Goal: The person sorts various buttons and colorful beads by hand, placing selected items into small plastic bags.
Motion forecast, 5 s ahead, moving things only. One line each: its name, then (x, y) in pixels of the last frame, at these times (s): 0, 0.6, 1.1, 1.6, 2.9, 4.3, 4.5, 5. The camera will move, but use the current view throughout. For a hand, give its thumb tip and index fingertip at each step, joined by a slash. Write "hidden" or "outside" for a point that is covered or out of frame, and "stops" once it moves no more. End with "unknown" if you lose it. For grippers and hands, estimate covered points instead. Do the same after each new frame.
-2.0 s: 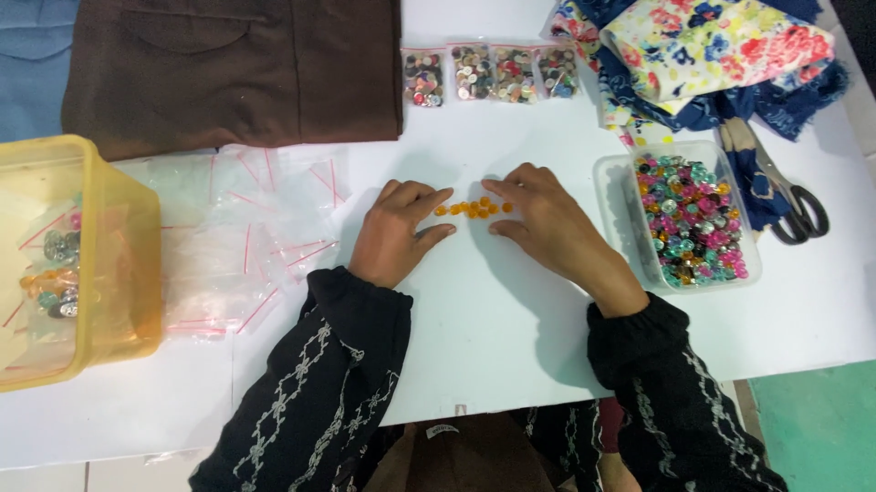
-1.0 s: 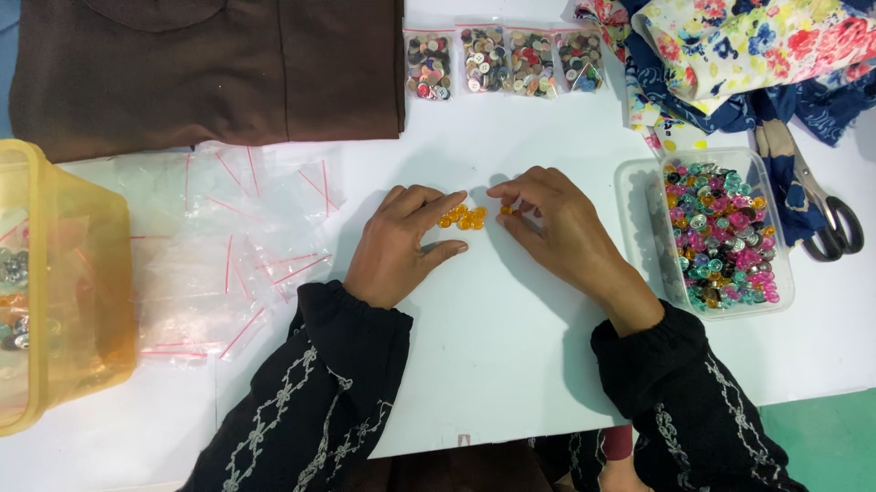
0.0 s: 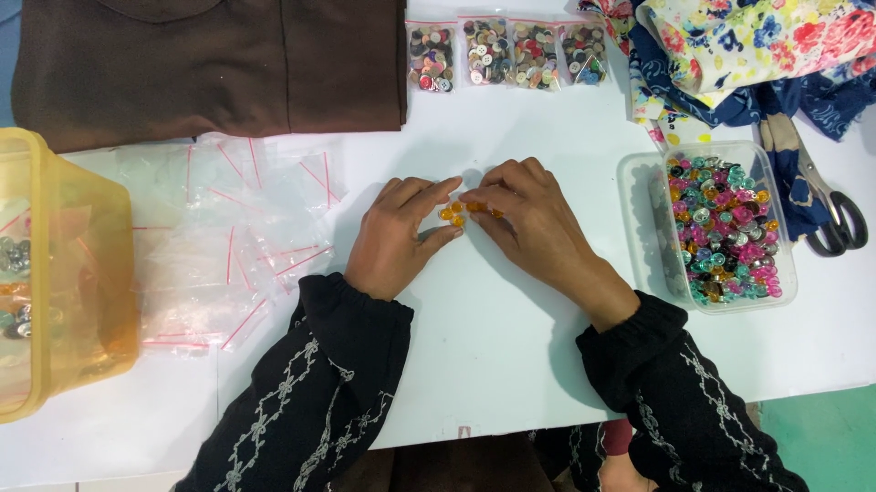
bunch of orange buttons: (458, 210) (481, 212) (476, 218) (472, 225) stops
small clear zip bag: hidden hidden hidden hidden (281, 259) (443, 238) (445, 243) (442, 230)
left hand: (455, 229)/(461, 182) (470, 226)/(477, 188) (464, 231)/(467, 205) (415, 274)/(400, 226) (212, 303)/(260, 283) (452, 236)/(438, 242) (461, 241)/(441, 241) (461, 241)/(456, 187)
right hand: (476, 212)/(468, 197) (505, 222)/(492, 198) (498, 230)/(483, 204) (482, 240)/(466, 198) (308, 242)/(299, 239) (460, 245)/(451, 235) (442, 273)/(448, 249) (453, 249)/(444, 239)

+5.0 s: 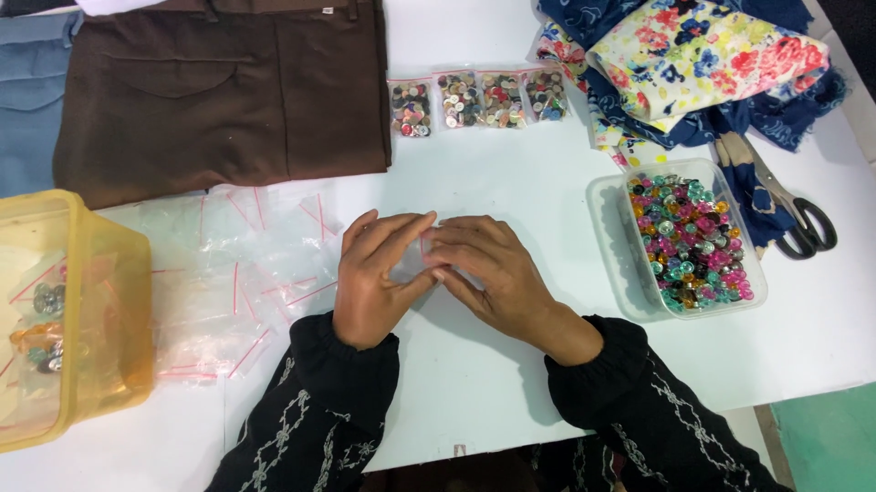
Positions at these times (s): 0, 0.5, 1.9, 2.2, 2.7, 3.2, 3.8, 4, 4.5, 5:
bunch of orange buttons: (451, 247) (451, 247) (447, 238) (452, 240) (433, 258) (411, 265) (438, 248) (437, 249) (423, 267) (429, 254)
small clear zip bag: (422, 251) (419, 244) (390, 220) (406, 227) (413, 238) (411, 238) (405, 224) (401, 224) (411, 226) (400, 222)
left hand: (443, 262)/(432, 212) (437, 255)/(424, 212) (421, 237)/(392, 195) (433, 247)/(407, 203) (439, 255)/(418, 211) (439, 254)/(415, 212) (432, 241)/(409, 200) (430, 240)/(405, 198) (435, 244)/(414, 201) (429, 238)/(403, 196)
right hand: (431, 267)/(422, 259) (427, 278)/(413, 260) (477, 246)/(461, 225) (474, 235)/(465, 232) (455, 214)/(441, 205) (410, 234)/(386, 231) (486, 255)/(468, 232) (459, 252)/(449, 245) (455, 217)/(441, 205) (443, 224)/(427, 208)

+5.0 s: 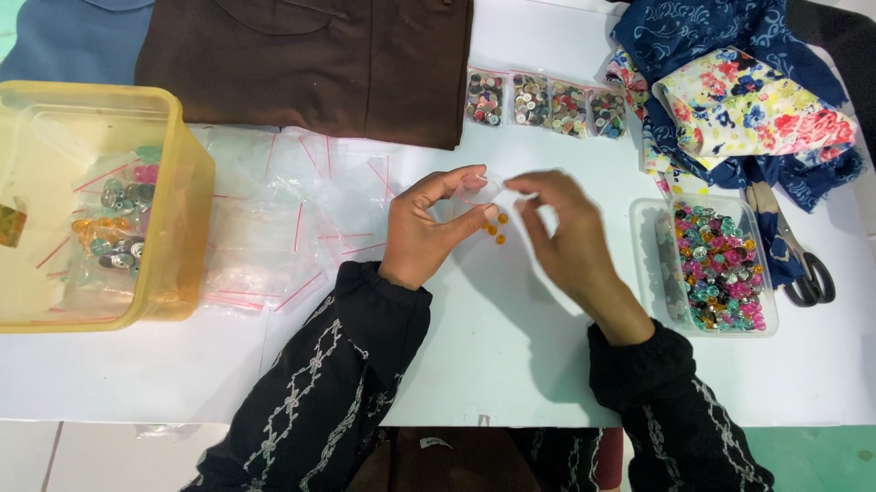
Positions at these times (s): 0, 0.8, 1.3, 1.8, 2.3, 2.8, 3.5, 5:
bunch of orange buttons: (495, 227) (490, 228) (515, 186) (504, 194) (450, 236) (459, 243) (472, 253) (503, 231)
small clear zip bag: (475, 193) (476, 202) (482, 204) (478, 205) (456, 199) (473, 201) (475, 223) (513, 209)
left hand: (500, 212)/(482, 169) (501, 218)/(484, 175) (504, 226)/(491, 183) (505, 226)/(491, 185) (475, 200)/(464, 168) (494, 215)/(480, 174) (465, 187)/(500, 183) (504, 240)/(498, 218)
right hand: (519, 200)/(508, 183) (506, 226)/(494, 215) (513, 192)/(509, 173) (509, 196)/(497, 179) (500, 215)/(493, 198) (520, 194)/(513, 183) (479, 238)/(480, 230) (546, 189)/(540, 194)

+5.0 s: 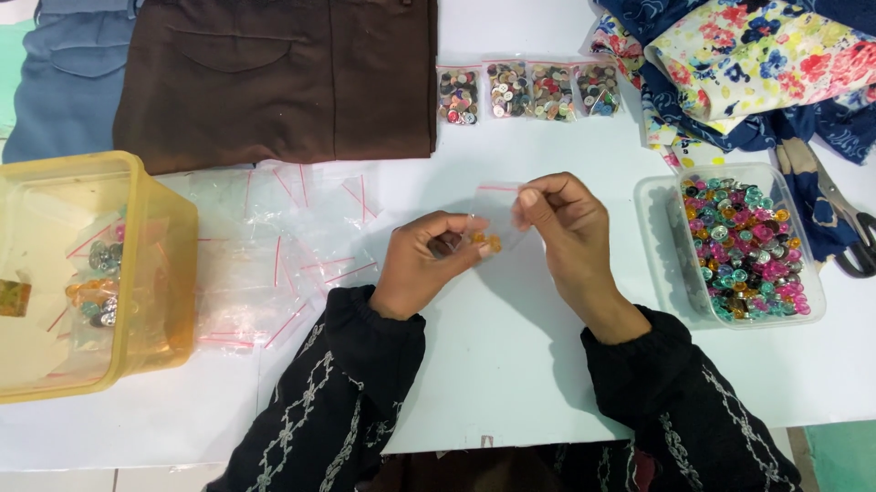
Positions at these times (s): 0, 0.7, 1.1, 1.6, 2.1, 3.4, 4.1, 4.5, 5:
bunch of orange buttons: (485, 242) (489, 201) (462, 213) (470, 222) (475, 226) (469, 249) (483, 240) (473, 232) (441, 173)
small clear zip bag: (494, 216) (518, 175) (439, 220) (456, 197) (483, 206) (472, 237) (497, 213) (491, 204) (448, 211)
left hand: (490, 250)/(482, 226) (473, 229)/(452, 187) (459, 212)/(466, 191) (479, 239)/(470, 217) (478, 232)/(472, 214) (463, 221)/(460, 217) (488, 248)/(483, 226) (476, 234)/(471, 212) (405, 203)/(425, 168)
right hand: (525, 191)/(520, 196) (499, 209)/(501, 198) (499, 209)/(493, 191) (479, 227)/(482, 212) (479, 237)/(481, 227) (492, 221)/(488, 218) (530, 193)/(523, 196) (533, 190)/(527, 191) (476, 236)/(466, 233)

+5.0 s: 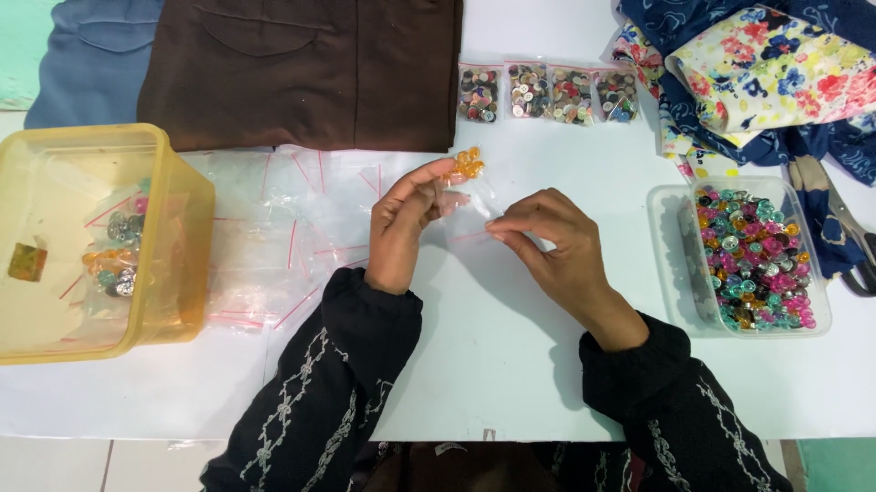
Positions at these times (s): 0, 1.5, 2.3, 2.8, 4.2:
bunch of orange buttons: (467, 164) (251, 313) (80, 281) hidden hidden
small clear zip bag: (471, 202) (262, 281) (92, 273) hidden hidden
left hand: (428, 192)/(450, 159) (245, 330)/(239, 298) (133, 284)/(131, 252) (120, 252)/(133, 216) (750, 341)/(741, 247)
right hand: (497, 229)/(488, 224) (301, 254)/(304, 244) (116, 329)/(95, 311) (325, 347)/(300, 292) (770, 284)/(767, 260)

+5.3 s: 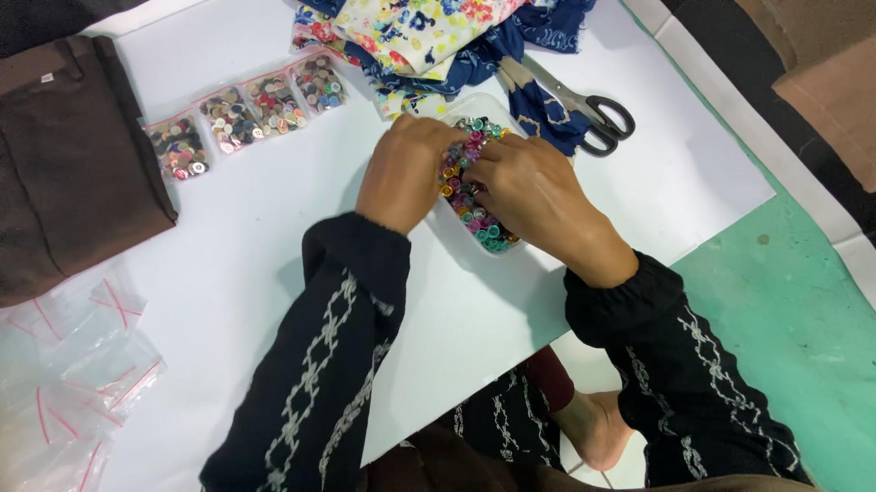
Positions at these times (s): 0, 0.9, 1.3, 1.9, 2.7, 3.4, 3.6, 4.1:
left hand: (456, 146)/(468, 140) (465, 141)/(476, 135) (475, 133)/(486, 107) (478, 139)/(475, 132) (448, 121)/(462, 118) (465, 177)/(451, 167) (453, 165)/(449, 173) (452, 160)/(460, 162)
right hand: (484, 197)/(476, 181) (504, 157)/(494, 151) (487, 137)/(481, 127) (491, 113)/(489, 112) (484, 140)/(476, 136) (488, 149)/(494, 147) (490, 147)/(487, 147) (516, 104)/(506, 102)

